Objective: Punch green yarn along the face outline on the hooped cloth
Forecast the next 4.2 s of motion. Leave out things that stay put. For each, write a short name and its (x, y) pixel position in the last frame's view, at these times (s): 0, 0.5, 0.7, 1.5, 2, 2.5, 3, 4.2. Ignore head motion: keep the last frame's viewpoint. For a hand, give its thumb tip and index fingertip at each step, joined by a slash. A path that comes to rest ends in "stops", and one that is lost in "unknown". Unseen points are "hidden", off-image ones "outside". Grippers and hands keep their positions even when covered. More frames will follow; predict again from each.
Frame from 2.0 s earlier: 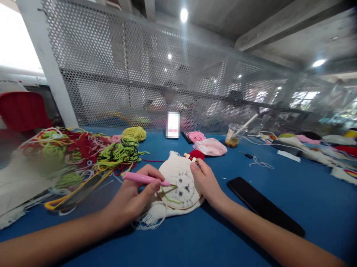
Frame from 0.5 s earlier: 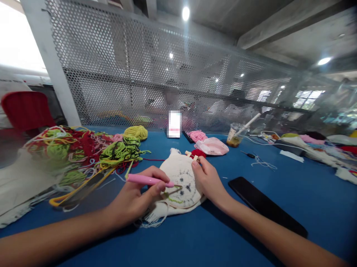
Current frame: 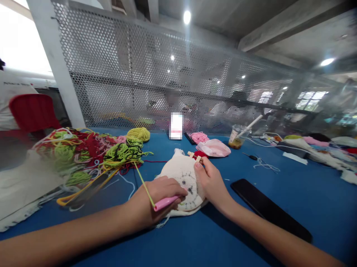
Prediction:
pink punch needle: (166, 202) (156, 182) (157, 182) (159, 184) (159, 185) (170, 198) (161, 186) (166, 184)
left hand: (179, 202)/(188, 198) (170, 184)/(177, 188) (171, 185)/(179, 188) (174, 185)/(180, 187) (173, 187)/(180, 188) (183, 201)/(193, 194) (175, 188)/(182, 188) (180, 186)/(187, 189)
right hand: (198, 163)/(198, 171) (197, 164)/(197, 171) (197, 164)/(198, 172) (197, 164)/(196, 170) (197, 165)/(199, 173) (197, 164)/(195, 169) (197, 165)/(195, 170) (201, 164)/(205, 174)

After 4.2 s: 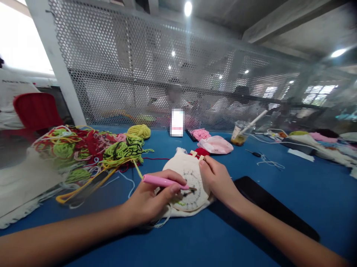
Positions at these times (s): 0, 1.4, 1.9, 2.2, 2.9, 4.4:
pink punch needle: (166, 182) (177, 184) (164, 170) (165, 169) (168, 174) (161, 179)
embroidery hoop with white cloth: (187, 185) (186, 196) (186, 196) (186, 196) (187, 192) (190, 191)
left hand: (180, 185)/(188, 187) (180, 173)/(182, 185) (176, 169)/(175, 184) (177, 169)/(178, 183) (178, 176)/(178, 183) (174, 180)/(175, 184)
right hand: (202, 161)/(207, 172) (154, 165)/(154, 174) (135, 148)/(134, 157) (130, 144)/(130, 154) (183, 151)/(183, 159) (204, 160)/(195, 158)

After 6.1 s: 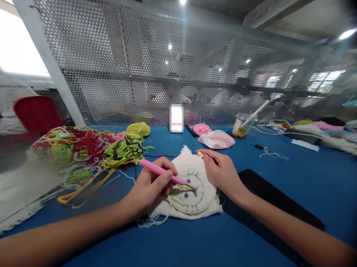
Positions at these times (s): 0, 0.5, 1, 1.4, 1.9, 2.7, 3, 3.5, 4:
pink punch needle: (162, 172) (160, 173) (164, 177) (180, 193) (164, 174) (169, 176) (181, 192) (168, 174) (166, 172)
left hand: (175, 173)/(175, 177) (173, 174)/(175, 177) (177, 179)/(179, 182) (195, 200)/(198, 199) (176, 174)/(176, 178) (182, 178)/(182, 182) (195, 198)/(198, 198) (179, 173)/(180, 178) (176, 171)/(178, 176)

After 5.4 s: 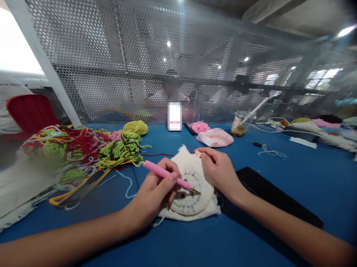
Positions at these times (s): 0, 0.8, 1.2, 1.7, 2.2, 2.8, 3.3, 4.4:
pink punch needle: (167, 175) (165, 173) (178, 195) (170, 177) (168, 177) (171, 180) (182, 192) (143, 156)
embroidery hoop with white cloth: (189, 188) (190, 188) (188, 186) (188, 188) (189, 188) (190, 188) (189, 186) (176, 178)
left hand: (177, 174)/(177, 180) (175, 171)/(176, 176) (194, 195)/(194, 199) (182, 176)/(179, 180) (178, 175)/(178, 179) (184, 182)/(183, 185) (198, 196)/(197, 196) (152, 162)/(153, 167)
right hand: (204, 154)/(194, 152) (205, 154)/(194, 154) (204, 154)/(194, 153) (204, 154)/(195, 153) (204, 155)/(195, 154) (204, 155)/(195, 154) (204, 153)/(195, 151) (200, 196)/(205, 207)

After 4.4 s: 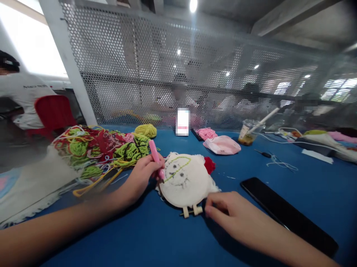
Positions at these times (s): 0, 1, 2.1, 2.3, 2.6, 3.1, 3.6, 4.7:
pink punch needle: (156, 158) (155, 181) (151, 187) (155, 194) (162, 190) (153, 173) (155, 174) (152, 177)
embroidery hoop with white cloth: (185, 182) (201, 204) (202, 205) (202, 205) (200, 208) (201, 206) (202, 207) (202, 210)
left hand: (163, 165)/(164, 169) (169, 181)/(170, 184) (166, 184)/(168, 186) (169, 190)/(174, 190) (175, 188)/(180, 191) (164, 174)/(165, 177) stops
right hand: (208, 200)/(212, 212) (207, 169)/(198, 171) (208, 171)/(199, 175) (208, 171)/(199, 175) (207, 171)/(197, 174) (210, 172)/(205, 176) (210, 172)/(206, 176) (210, 173)/(206, 179)

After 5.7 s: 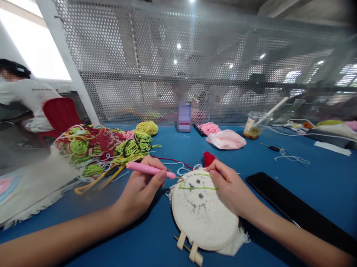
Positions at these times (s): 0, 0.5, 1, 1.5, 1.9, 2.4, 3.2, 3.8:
pink punch needle: (151, 171) (153, 171) (165, 184) (170, 193) (166, 183) (166, 187) (153, 197) (133, 208)
tangle of green, black and yellow yarn: (134, 148) (134, 148) (134, 148) (131, 137) (129, 112) (169, 103) (184, 136) (176, 153)
left hand: (162, 171)/(164, 174) (164, 172)/(167, 175) (173, 187)/(175, 189) (174, 196)/(177, 194) (171, 189)/(175, 190) (172, 190)/(175, 190) (153, 204)/(166, 193) (163, 136)/(163, 133)
right hand: (211, 170)/(210, 178) (211, 170)/(207, 177) (156, 160)/(162, 177) (124, 113)/(120, 113) outside outside/(220, 12) (208, 104)/(205, 90) (166, 138)/(153, 122)

